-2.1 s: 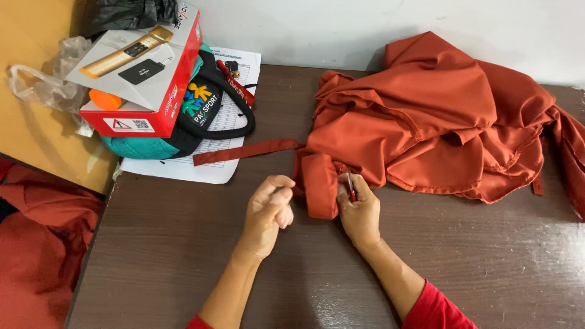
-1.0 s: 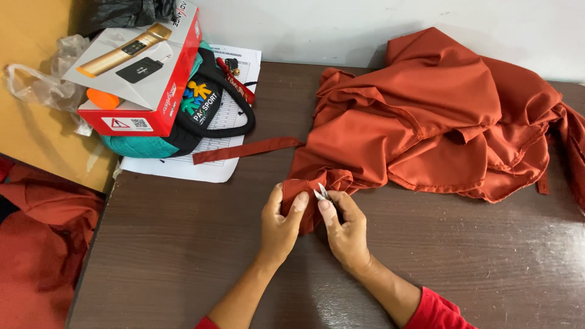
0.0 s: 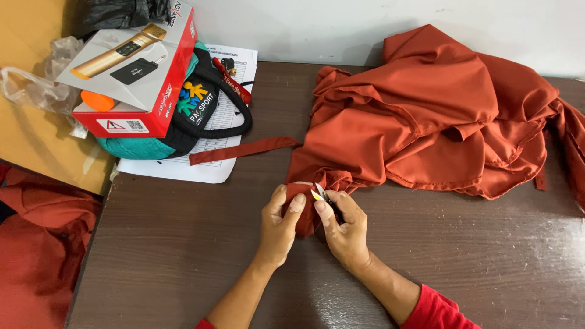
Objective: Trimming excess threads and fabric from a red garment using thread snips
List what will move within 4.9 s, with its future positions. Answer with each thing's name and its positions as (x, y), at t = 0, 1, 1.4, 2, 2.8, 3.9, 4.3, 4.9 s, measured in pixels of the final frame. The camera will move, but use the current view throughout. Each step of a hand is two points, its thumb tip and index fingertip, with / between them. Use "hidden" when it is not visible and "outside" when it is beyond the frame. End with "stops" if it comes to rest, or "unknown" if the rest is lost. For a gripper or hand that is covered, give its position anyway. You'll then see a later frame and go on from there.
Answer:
rust-red shirt: (428, 120) (427, 121) (438, 126) (439, 119) (434, 120) (409, 154) (411, 146) (409, 145)
red-handled thread snips: (325, 198) (324, 198) (340, 205) (403, 171) (391, 142) (373, 190) (361, 193) (345, 212)
left hand: (306, 193)/(311, 188) (307, 195)/(310, 197) (313, 204)/(303, 219) (137, 194)/(89, 206) (257, 181)/(251, 167) (322, 221)/(328, 207) (325, 221)/(320, 219) (327, 223)/(326, 208)
right hand: (319, 200)/(320, 196) (317, 198)/(320, 197) (327, 193)/(324, 200) (393, 158)/(395, 151) (392, 147)/(404, 106) (358, 192)/(348, 195) (360, 198)/(343, 196) (348, 217)/(343, 222)

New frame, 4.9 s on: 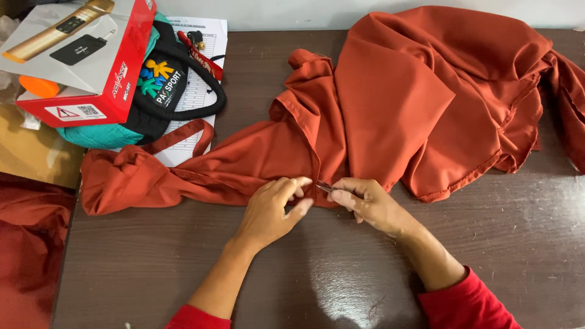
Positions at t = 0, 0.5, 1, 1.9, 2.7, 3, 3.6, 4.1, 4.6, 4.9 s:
rust-red shirt: (391, 111) (391, 112) (393, 113) (398, 121) (439, 121) (446, 113) (361, 86) (354, 95) (336, 93) (328, 110)
red-handled thread snips: (328, 188) (325, 204) (324, 205) (332, 209) (571, 156) (510, 157) (401, 159) (465, 186) (529, 213) (511, 164)
left hand: (309, 201)/(308, 185) (303, 196)/(304, 192) (303, 195)/(304, 193) (301, 199)/(296, 182) (325, 170)/(300, 137) (276, 130)/(272, 124) (371, 197)/(371, 163) (351, 200)/(363, 180) (269, 154)/(274, 140) (404, 312)/(417, 325)
right hand: (331, 193)/(327, 198) (327, 212)/(326, 202) (325, 213)/(326, 203) (333, 218)/(322, 209) (544, 160)/(542, 147) (459, 158)/(449, 123) (392, 178)/(389, 147) (470, 147)/(473, 149) (518, 221)/(507, 202) (512, 179)/(519, 160)

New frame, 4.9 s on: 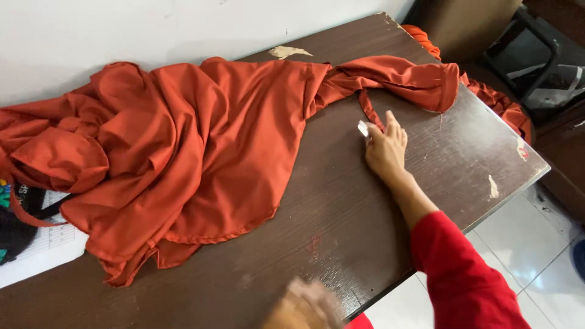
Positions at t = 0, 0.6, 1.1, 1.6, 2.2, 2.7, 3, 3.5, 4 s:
rust-red shirt: (187, 146) (187, 146) (207, 106) (172, 134) (139, 158) (152, 156) (150, 154) (144, 157) (146, 152)
red-handled thread snips: (365, 132) (405, 123) (430, 123) (292, 214) (258, 191) (237, 177) (242, 207) (246, 208) (251, 206)
left hand: (310, 293)/(318, 298) (323, 267)/(331, 248) (200, 177)/(190, 155) (227, 232)/(221, 208) (102, 280)/(84, 249) (153, 283)/(133, 276) (155, 253)/(149, 246) (139, 260)/(171, 290) (124, 259)/(149, 252)
right hand: (371, 142)/(368, 126) (412, 123)/(404, 108) (424, 120)/(421, 113) (281, 216)/(267, 203) (202, 278)/(193, 280) (243, 181)/(236, 174) (224, 208)/(218, 207) (229, 216)/(227, 211) (231, 214)/(223, 206)

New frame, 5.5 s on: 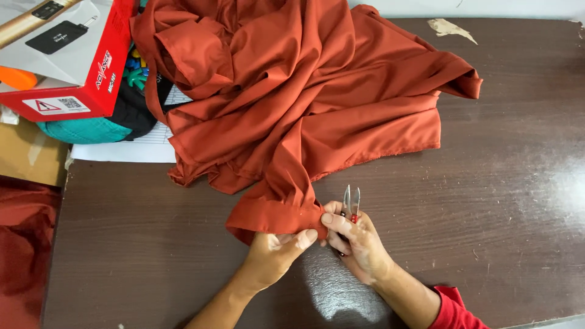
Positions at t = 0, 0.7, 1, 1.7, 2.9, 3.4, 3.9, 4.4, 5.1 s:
red-handled thread snips: (350, 211) (349, 211) (356, 213) (351, 208) (318, 249) (317, 267) (328, 233) (353, 205) (353, 218)
left hand: (313, 235)/(319, 214) (310, 230)/(309, 211) (313, 224)/(315, 223) (313, 225)/(319, 220) (296, 214)/(308, 239) (286, 204)/(296, 232) (297, 211)/(309, 227) (239, 201)/(245, 191) (317, 231)/(311, 210)
right hand: (325, 217)/(324, 220) (322, 221)/(326, 223) (328, 211)/(330, 209) (326, 212)/(328, 213) (324, 238)/(315, 219) (322, 248)/(311, 258) (330, 222)/(321, 212) (342, 197)/(344, 188) (324, 218)/(323, 206)

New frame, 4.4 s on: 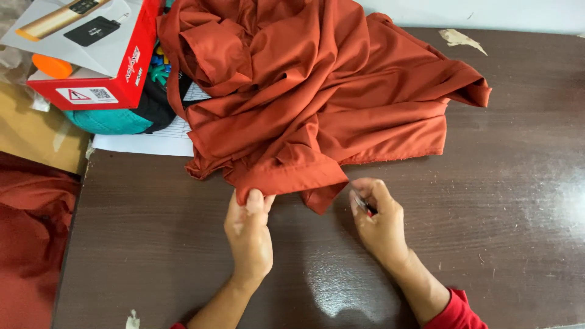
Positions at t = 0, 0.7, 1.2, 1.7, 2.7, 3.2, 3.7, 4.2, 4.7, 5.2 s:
red-handled thread snips: (364, 205) (366, 216) (357, 236) (349, 213) (338, 264) (342, 220) (343, 220) (352, 231) (367, 254) (350, 225)
left hand: (255, 194)/(261, 185) (331, 226)/(325, 206) (300, 207)/(303, 195) (299, 206)/(299, 189) (308, 210)/(295, 224) (303, 205)/(296, 187) (311, 211)/(300, 219) (315, 220)/(310, 199) (309, 212)/(302, 190) (311, 217)/(311, 190)
right hand: (353, 196)/(355, 188) (337, 214)/(336, 203) (328, 235)/(326, 233) (337, 219)/(345, 203) (336, 268)/(323, 263) (332, 228)/(338, 211) (337, 228)/(331, 212) (335, 233)/(339, 229) (358, 266)/(343, 259) (341, 233)/(338, 219)

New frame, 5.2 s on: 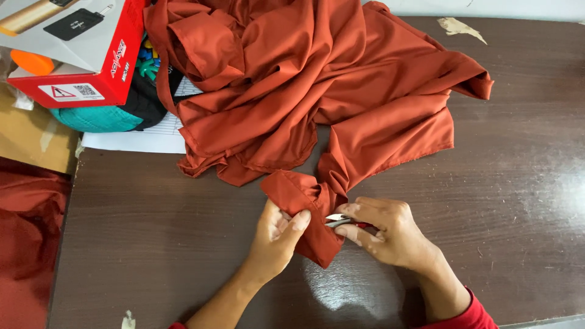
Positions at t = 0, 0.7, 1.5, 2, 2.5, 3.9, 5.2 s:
red-handled thread snips: (346, 221) (360, 235) (364, 209) (366, 214) (363, 206) (362, 233) (350, 214)
left hand: (307, 213)/(306, 186) (313, 218)/(311, 192) (323, 241)/(322, 248) (334, 237)/(332, 225) (308, 222)/(289, 230) (337, 247)/(324, 243) (324, 236)/(312, 240)
right hand: (338, 230)/(334, 215) (346, 263)/(345, 233) (338, 215)/(337, 224) (342, 212)/(343, 222) (357, 214)/(345, 213) (336, 232)/(336, 229) (340, 223)/(337, 211)

